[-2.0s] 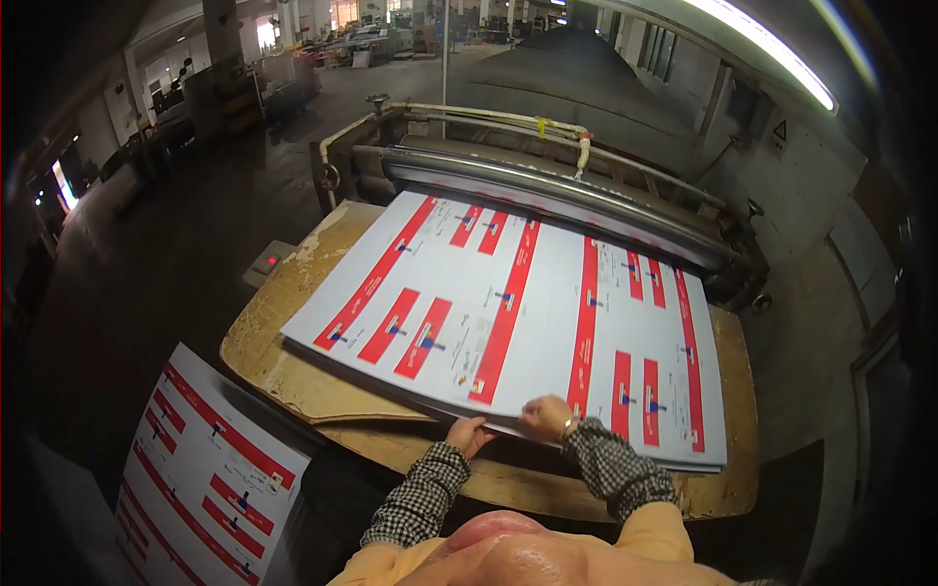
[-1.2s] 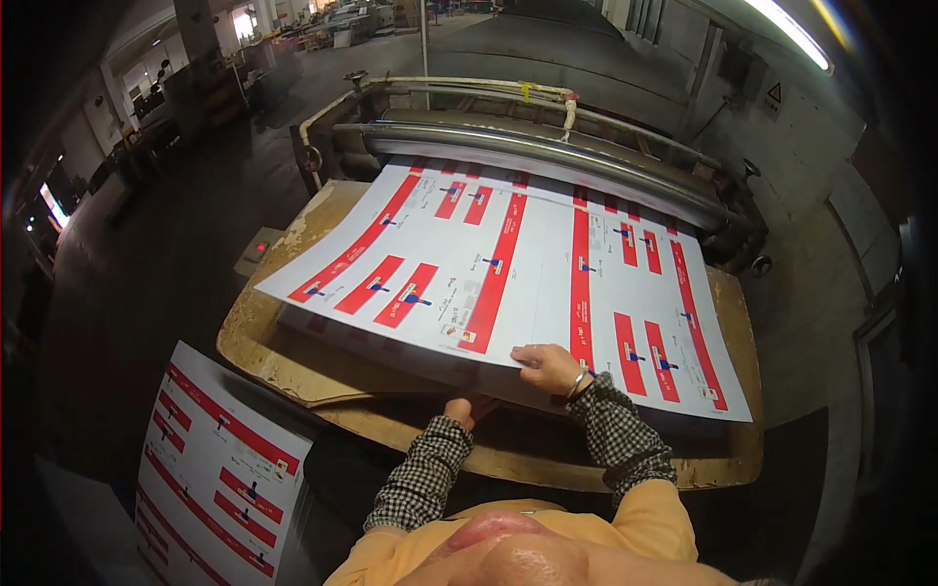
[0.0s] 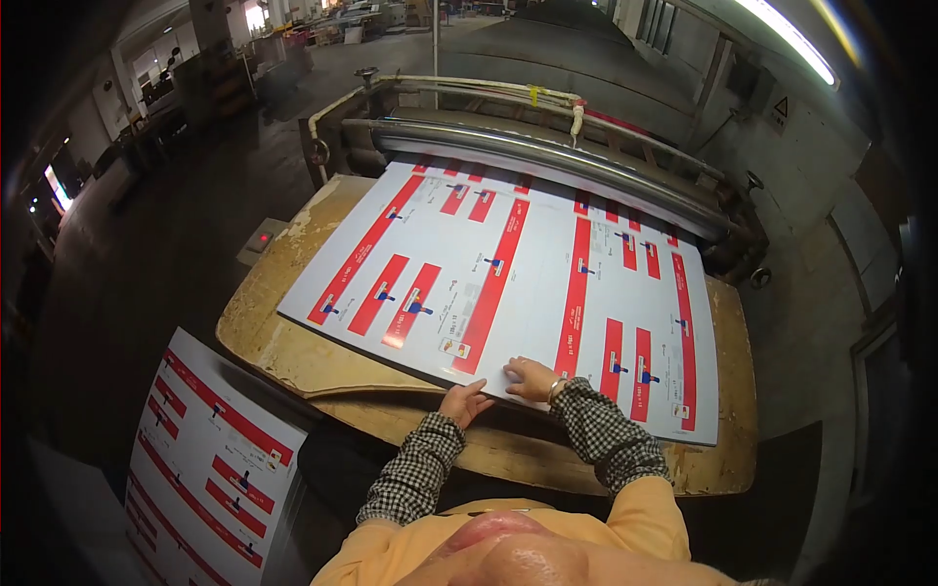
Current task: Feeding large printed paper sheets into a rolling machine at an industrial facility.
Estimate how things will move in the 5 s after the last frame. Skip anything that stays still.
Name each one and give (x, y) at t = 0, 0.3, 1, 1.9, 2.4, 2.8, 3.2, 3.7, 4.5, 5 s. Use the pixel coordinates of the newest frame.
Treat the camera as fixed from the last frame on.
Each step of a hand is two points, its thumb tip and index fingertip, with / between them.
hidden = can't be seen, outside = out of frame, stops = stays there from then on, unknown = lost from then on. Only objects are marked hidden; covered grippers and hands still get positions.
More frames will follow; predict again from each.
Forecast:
stack of red and white printed sheets: (520, 293) (526, 288) (530, 278) (527, 273) (517, 284) (538, 302) (537, 293) (525, 289) (512, 380) (512, 380)
left hand: (481, 380)/(486, 377) (476, 369)/(484, 365) (345, 354)/(353, 343) (260, 283)/(277, 288) (273, 323)/(278, 343) (411, 365)/(418, 360) (458, 377)/(467, 382) (470, 379)/(476, 384) (474, 389)/(477, 386) (460, 382)/(471, 380)
right hand: (508, 393)/(506, 372) (674, 397)/(689, 403) (720, 422)/(713, 419) (730, 418)/(722, 425) (719, 423)/(708, 444) (697, 432)/(702, 432) (711, 416)/(698, 441) (707, 422)/(704, 438) (503, 390)/(509, 386) (511, 376)/(518, 376)

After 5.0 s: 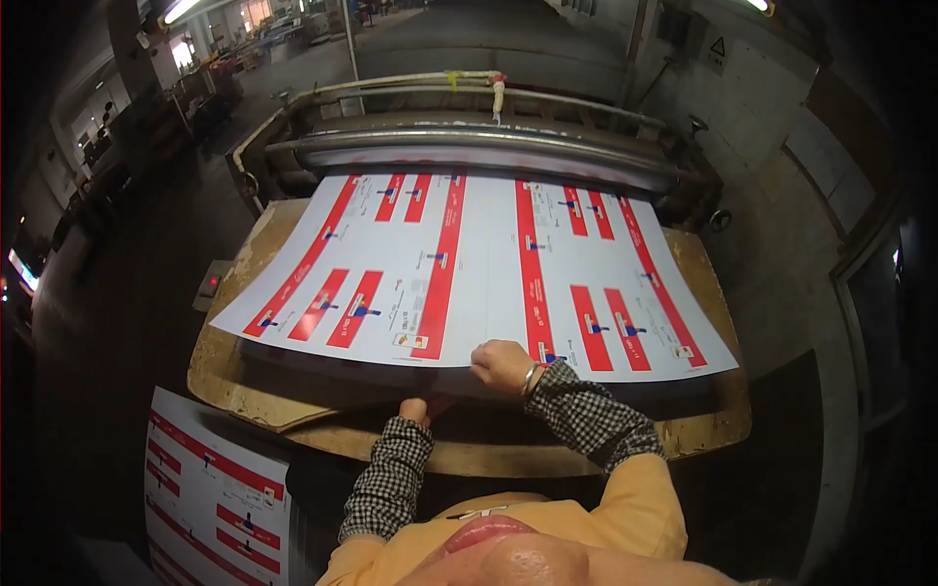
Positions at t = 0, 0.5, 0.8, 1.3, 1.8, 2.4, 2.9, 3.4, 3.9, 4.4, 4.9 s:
red and white printed sheet: (484, 264) (485, 240) (485, 206) (485, 206) hidden hidden hidden hidden hidden hidden hidden
red and white printed sheet: hidden (474, 371) (480, 308) (481, 263) (483, 227) (484, 116) hidden hidden hidden hidden hidden
red and white printed sheet: hidden hidden hidden hidden (473, 358) (481, 263) (479, 255) (485, 193) (485, 193) hidden hidden
red and white printed sheet: hidden hidden hidden hidden hidden hidden hidden (483, 289) (483, 267) (481, 215) (481, 215)
red and white printed sheet: hidden hidden hidden hidden hidden hidden hidden hidden hidden (479, 320) (479, 261)
right hand: (472, 368)/(480, 367) (464, 349)/(475, 344) (468, 396)/(463, 369) (469, 379)/(467, 370) (458, 352)/(463, 333) (475, 371)/(469, 360) (469, 361)/(473, 352) (480, 378)/(472, 364) (480, 384)/(473, 371) (473, 398)/(468, 352) (485, 365)/(478, 354)

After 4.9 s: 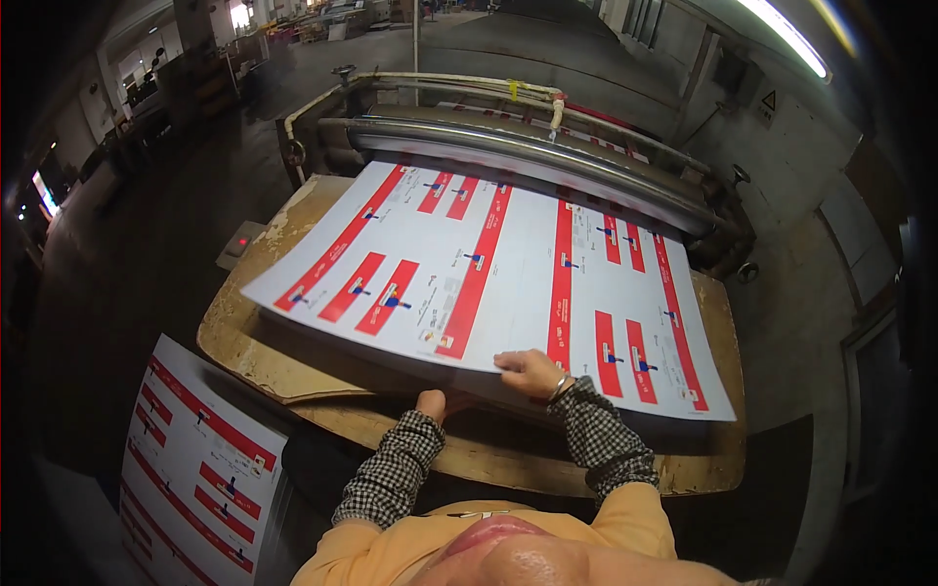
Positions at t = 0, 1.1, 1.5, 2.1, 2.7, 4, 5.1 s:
red and white printed sheet: (519, 271) (534, 187) (534, 187) hidden hidden hidden hidden
red and white printed sheet: hidden (517, 267) (518, 280) (532, 211) (532, 211) hidden hidden
red and white printed sheet: hidden hidden hidden (513, 300) (517, 279) (539, 120) hidden
red and white printed sheet: hidden hidden hidden hidden hidden (517, 279) (553, 124)
right hand: (507, 373)/(501, 361) (503, 365)/(499, 357) (496, 390)/(491, 380) (494, 390)/(485, 372) (497, 392)/(489, 381) (495, 385)/(490, 372) (491, 391)/(488, 384)

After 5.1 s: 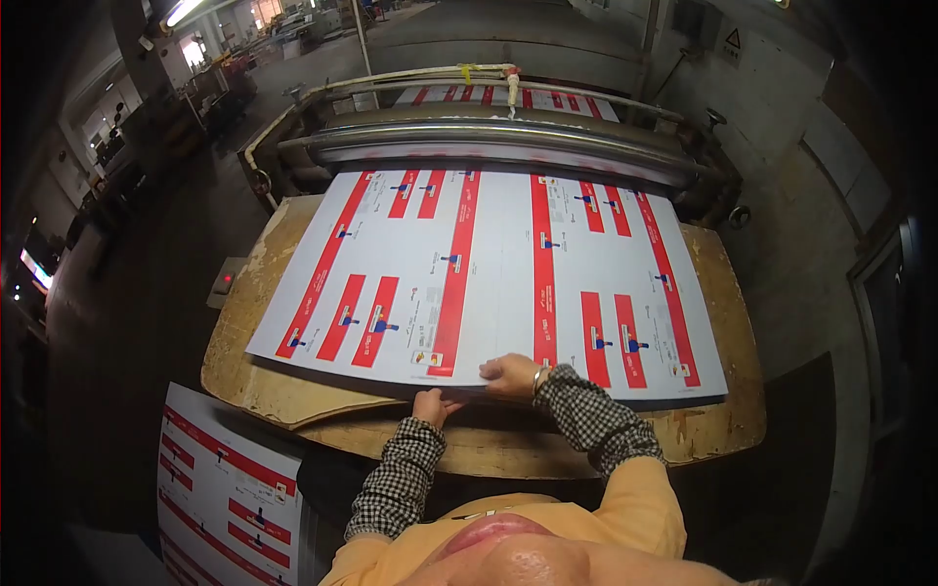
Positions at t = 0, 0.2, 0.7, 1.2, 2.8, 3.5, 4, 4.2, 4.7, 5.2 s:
red and white printed sheet: (498, 268) (501, 241) (507, 182) (507, 182) hidden hidden hidden hidden hidden hidden
red and white printed sheet: hidden (486, 364) (501, 270) (497, 268) (500, 99) hidden hidden hidden hidden hidden
red and white printed sheet: hidden hidden hidden hidden (496, 321) (504, 267) (511, 202) (511, 202) (511, 202) hidden
red and white printed sheet: hidden hidden hidden hidden hidden hidden (494, 320) (500, 286) (502, 267) (501, 214)
right hand: (490, 383)/(487, 377) (482, 347)/(488, 328) (492, 358)/(487, 351) (490, 383)/(486, 373) (480, 389)/(474, 350) (488, 382)/(486, 376) (479, 393)/(469, 354) (485, 383)/(476, 355) (492, 382)/(485, 369) (482, 394)/(477, 352)

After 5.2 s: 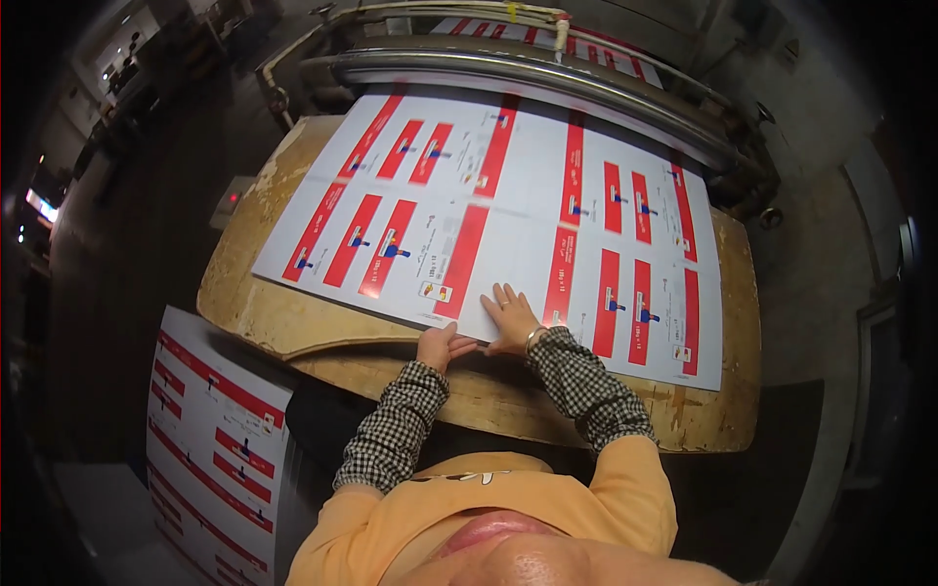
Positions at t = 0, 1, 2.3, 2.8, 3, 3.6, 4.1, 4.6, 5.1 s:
stack of red and white printed sheets: (513, 278) (513, 278) (513, 278) (513, 278) (513, 278) (513, 254) (519, 223) (507, 316) (507, 316)
red and white printed sheet: (516, 267) (535, 172) (557, 45) hidden hidden hidden hidden hidden hidden
red and white printed sheet: hidden hidden (509, 281) (525, 206) (527, 219) (537, 149) (537, 149) hidden hidden
red and white printed sheet: hidden hidden hidden hidden hidden (519, 256) (523, 210) (529, 203) (534, 181)
left hand: (452, 323)/(460, 324) (458, 318)/(466, 324) (455, 320)/(461, 320) (450, 331)/(460, 326) (451, 330)/(460, 327) (462, 329)/(467, 323) (473, 321)/(473, 304) (459, 331)/(469, 323) (461, 322)/(465, 316)
right hand: (488, 342)/(488, 297) (496, 290)/(505, 270) (484, 326)/(487, 294) (500, 309)/(496, 302) (497, 329)/(498, 323) (488, 347)/(485, 293) unknown

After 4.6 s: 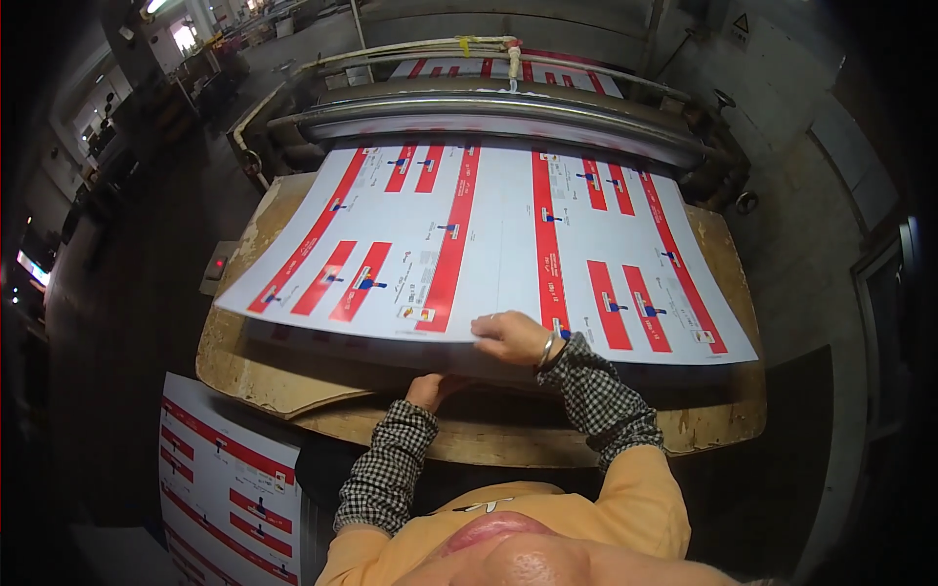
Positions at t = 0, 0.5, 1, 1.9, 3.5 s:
red and white printed sheet: (498, 239) (502, 215) (501, 156) (501, 156) hidden
red and white printed sheet: hidden (484, 350) (495, 263) (498, 251) (502, 74)
right hand: (478, 342)/(482, 337) (469, 336)/(478, 316) (477, 386)/(463, 340) (476, 366)/(472, 358) (484, 318)/(485, 299)

